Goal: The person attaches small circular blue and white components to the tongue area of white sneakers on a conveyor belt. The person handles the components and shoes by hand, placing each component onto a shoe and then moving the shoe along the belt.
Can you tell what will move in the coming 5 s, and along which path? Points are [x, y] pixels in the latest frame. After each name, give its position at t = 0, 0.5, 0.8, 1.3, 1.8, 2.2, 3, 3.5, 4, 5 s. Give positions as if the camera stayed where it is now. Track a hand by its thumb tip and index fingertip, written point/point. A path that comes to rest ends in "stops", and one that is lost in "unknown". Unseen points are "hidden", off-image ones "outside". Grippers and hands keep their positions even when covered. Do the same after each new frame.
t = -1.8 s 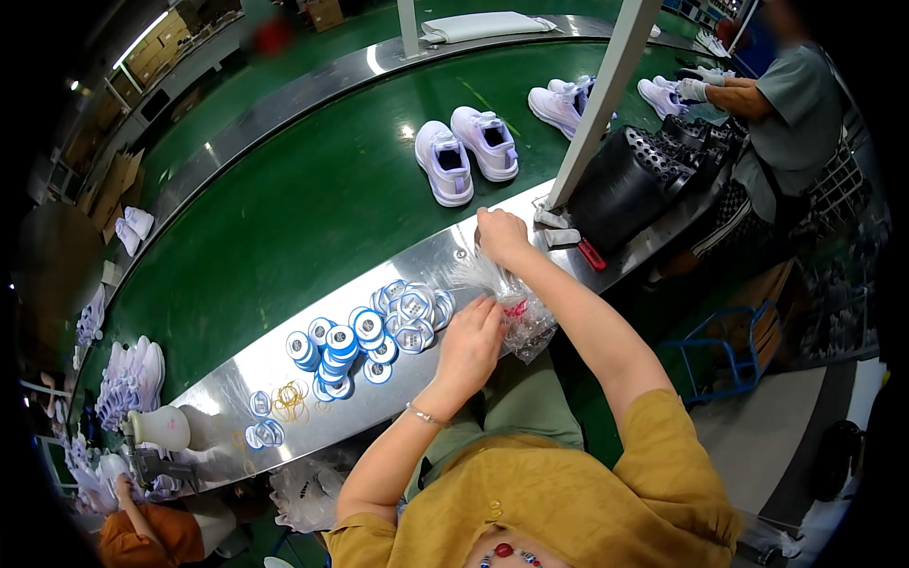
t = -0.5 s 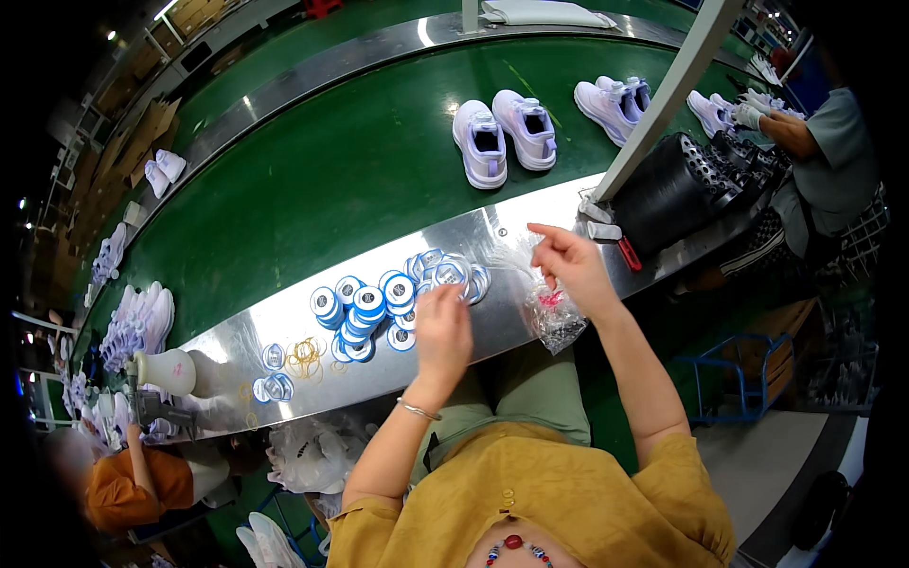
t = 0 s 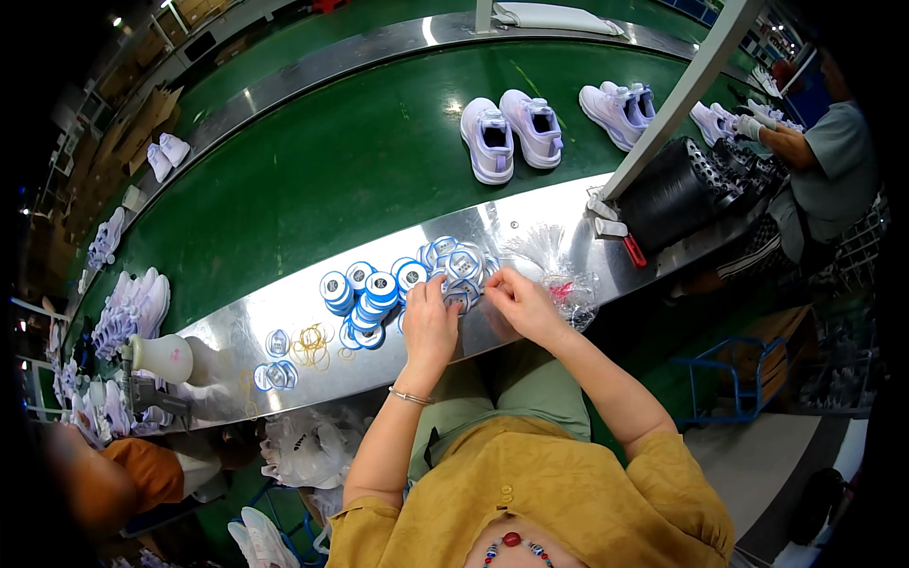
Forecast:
clear plastic loop fastener: [481, 290] [467, 292] [494, 271] [481, 300] [473, 317] [469, 315] [446, 351] [452, 350] [467, 341] [462, 321]
silver tag with blue rim: [438, 287] [443, 304] [461, 302] [465, 300] [460, 317] [460, 321] [448, 374] [451, 373] [464, 352] [470, 335]
round blue and white tag: hidden hidden hidden hidden hidden hidden hidden hidden [388, 274] [417, 299]
left hand: [457, 304]/[445, 285] [448, 297]/[448, 309] [463, 302]/[459, 304] [466, 308]/[468, 295] [455, 313]/[457, 308] [453, 318]/[458, 315] [441, 352]/[443, 348] [451, 359]/[453, 353] [415, 284]/[407, 266] [409, 290]/[411, 292]
right hand: [489, 292]/[493, 290] [471, 298]/[479, 298] [497, 276]/[498, 275] [491, 306]/[494, 303] [481, 317]/[489, 318] [477, 314]/[486, 317] [453, 357]/[450, 351] [464, 358]/[457, 363] [466, 347]/[467, 354] [466, 322]/[470, 326]

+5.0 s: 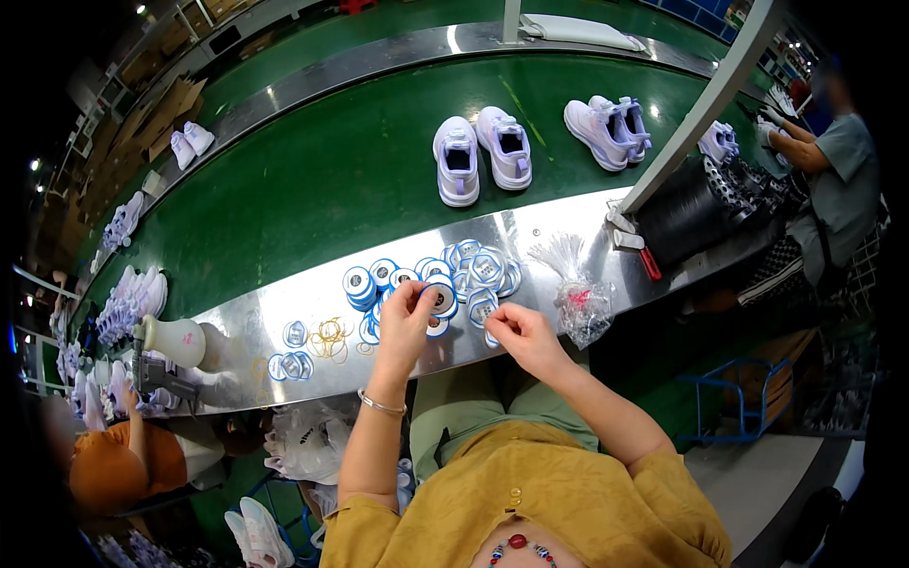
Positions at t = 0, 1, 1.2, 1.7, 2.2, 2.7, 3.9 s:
clear plastic loop fastener: [484, 322] [469, 307] [466, 306] [477, 310] [448, 207] [434, 204] [403, 189]
round blue and white tag: [440, 298] [456, 306] [458, 309] [470, 318] hidden hidden [401, 211]
left hand: [433, 290]/[434, 292] [448, 301]/[453, 300] [449, 303]/[457, 302] [469, 316]/[469, 309] [418, 213]/[418, 207] [418, 197]/[422, 201] [395, 192]/[399, 195]
right hand: [488, 323]/[491, 327] [474, 309]/[481, 316] [472, 304]/[478, 311] [483, 319]/[485, 309] [475, 221]/[477, 219] [451, 208]/[451, 206] [405, 185]/[409, 187]

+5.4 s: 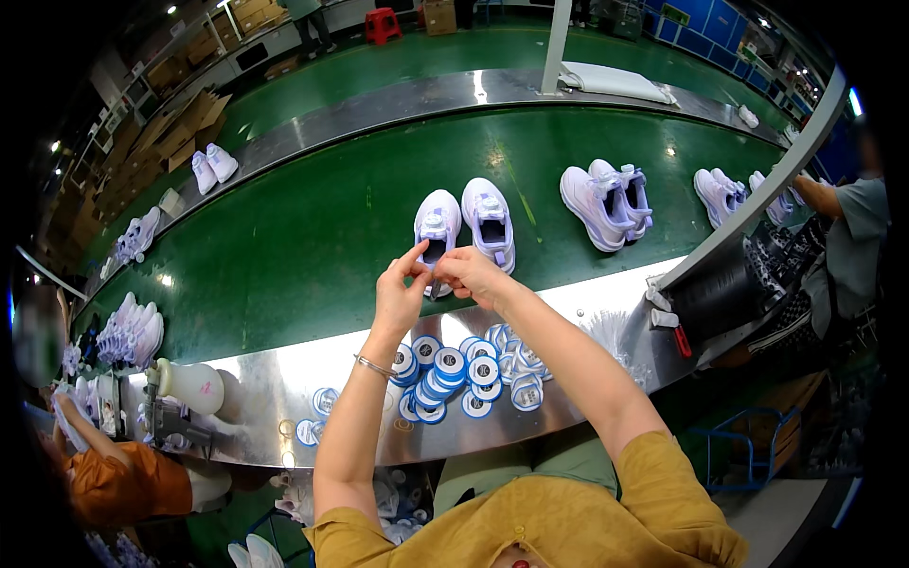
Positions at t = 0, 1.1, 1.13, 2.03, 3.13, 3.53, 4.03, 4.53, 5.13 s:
round blue and white tag: [435, 291] [460, 343] stops
clear plastic loop fastener: hidden hidden hidden [618, 327] [615, 363] [544, 397] [548, 386] [538, 391] [546, 401]
silver tag with blue rim: hidden hidden hidden hidden [538, 385] [522, 385] [524, 393] [527, 403] [523, 405]
left hand: [428, 274]/[426, 244] [521, 421]/[525, 413] [528, 419]/[532, 413] [619, 385]/[620, 358] [544, 402]/[546, 387] [525, 396]/[515, 379] [528, 394]/[522, 394] [532, 400]/[533, 398] [526, 400]/[525, 398]
right hand: [436, 269]/[437, 275] [632, 318]/[632, 318] [633, 316]/[633, 316] [616, 311]/[614, 308] [624, 369]/[621, 370] [549, 402]/[553, 399] [553, 394]/[555, 393] [544, 395]/[544, 393] [553, 402]/[558, 402]

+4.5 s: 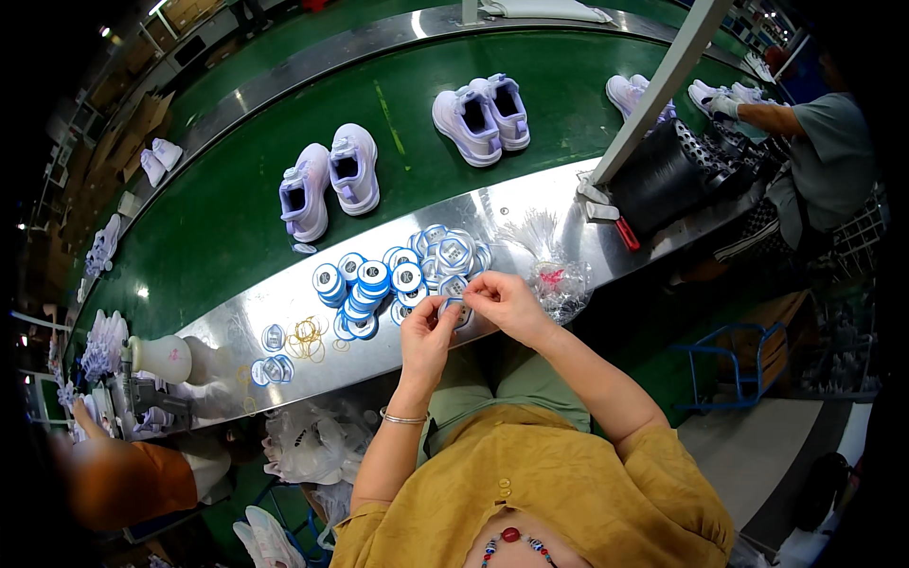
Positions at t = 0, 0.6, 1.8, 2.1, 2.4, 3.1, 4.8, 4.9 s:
clear plastic loop fastener: [462, 295] [466, 302] [440, 335] [453, 321] [462, 318] [437, 299] [431, 255] [431, 249]
silver tag with blue rim: [452, 308] [446, 311] [444, 351] [461, 330] [471, 329] hidden hidden hidden
round blue and white tag: hidden hidden [404, 278] [403, 276] [403, 259] [419, 300] [425, 274] [425, 270]
left hand: [456, 305]/[457, 303] [448, 304]/[448, 303] [437, 334]/[438, 335] [412, 288]/[405, 274] [413, 281]/[406, 259] [415, 290]/[418, 290] [426, 266]/[424, 263] [426, 255]/[423, 252]
right hand: [467, 298]/[470, 297] [472, 303]/[479, 302] [447, 338]/[450, 336] [457, 325]/[461, 324] [467, 320]/[472, 320] [441, 299]/[449, 303] [441, 271]/[434, 263] [439, 254]/[432, 256]

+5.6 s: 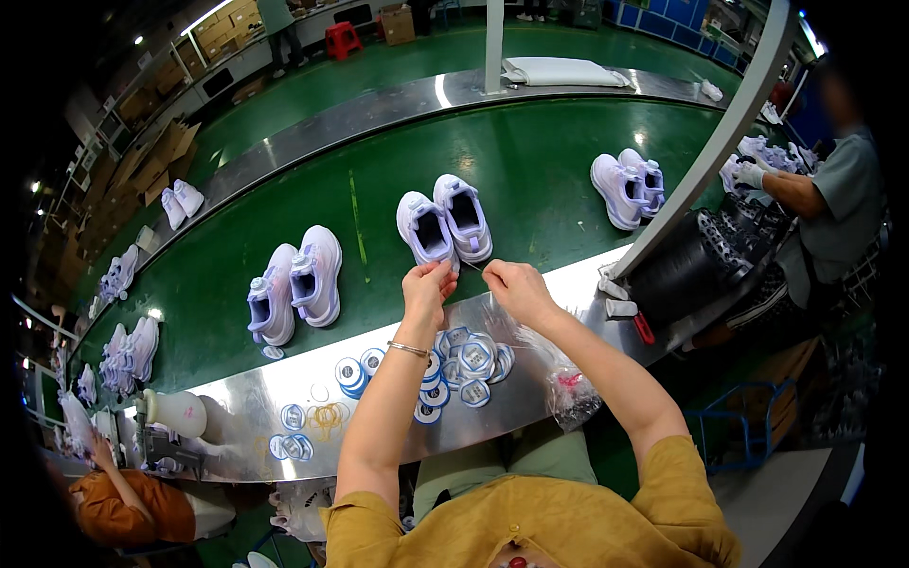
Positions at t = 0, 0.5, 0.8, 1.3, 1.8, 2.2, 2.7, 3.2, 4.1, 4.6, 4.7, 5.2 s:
white and lavender sneaker: [426, 231] [426, 231] [426, 231] [426, 231] [426, 231] [426, 231] [426, 231] [426, 231] [463, 246] [471, 242] [471, 241] [467, 232]
white and lavender sneaker: [464, 217] [464, 217] [464, 217] [464, 217] [464, 217] [464, 217] [464, 217] [464, 217] [516, 207] stops
clear plastic loop fastener: [472, 267] [463, 272] [458, 278] [448, 268] [455, 267] [443, 265] [439, 271] [436, 275] hidden hidden hidden hidden
round blue and white tag: hidden hidden hidden hidden [451, 286] [454, 286] [452, 292] [451, 294] [479, 303] stops
left hand: [446, 261]/[443, 262] [441, 280]/[442, 280] [443, 282]/[442, 280] [433, 269]/[434, 269] [446, 270]/[446, 271] [435, 272]/[437, 265] [440, 279]/[441, 257] [439, 278]/[433, 256] [452, 266]/[432, 241] [448, 256]/[438, 236] [447, 257]/[441, 237] [461, 236]/[464, 256]
right hand: [486, 275]/[490, 275] [490, 279]/[487, 275] [482, 283]/[479, 279] [469, 266]/[461, 259] [463, 258]/[464, 259] [450, 260]/[452, 261] [443, 275]/[446, 276] [441, 277]/[445, 275] [538, 240]/[528, 230] [490, 246]/[484, 232] [490, 246]/[482, 236] [483, 253]/[474, 243]

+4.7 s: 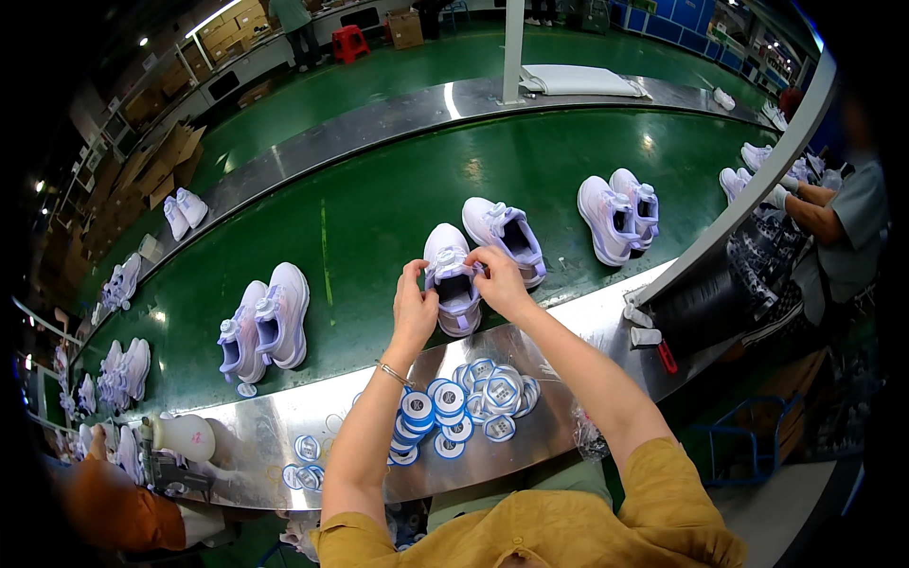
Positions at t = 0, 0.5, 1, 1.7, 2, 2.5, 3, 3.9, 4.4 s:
left hand: [431, 288]/[424, 265] [445, 267]/[450, 287] [459, 281]/[465, 296] [429, 267]/[420, 263] [438, 274]/[439, 260] [411, 269]/[408, 256] [429, 271]/[427, 262] [426, 277]/[421, 252] [432, 304]/[413, 267]
right hand: [481, 274]/[471, 263] [472, 283]/[460, 272] [468, 267]/[462, 262] [446, 290]/[439, 280] [443, 299]/[436, 290] [442, 289]/[441, 283] [440, 283]/[440, 299] [435, 293]/[435, 305] [444, 284]/[460, 261]

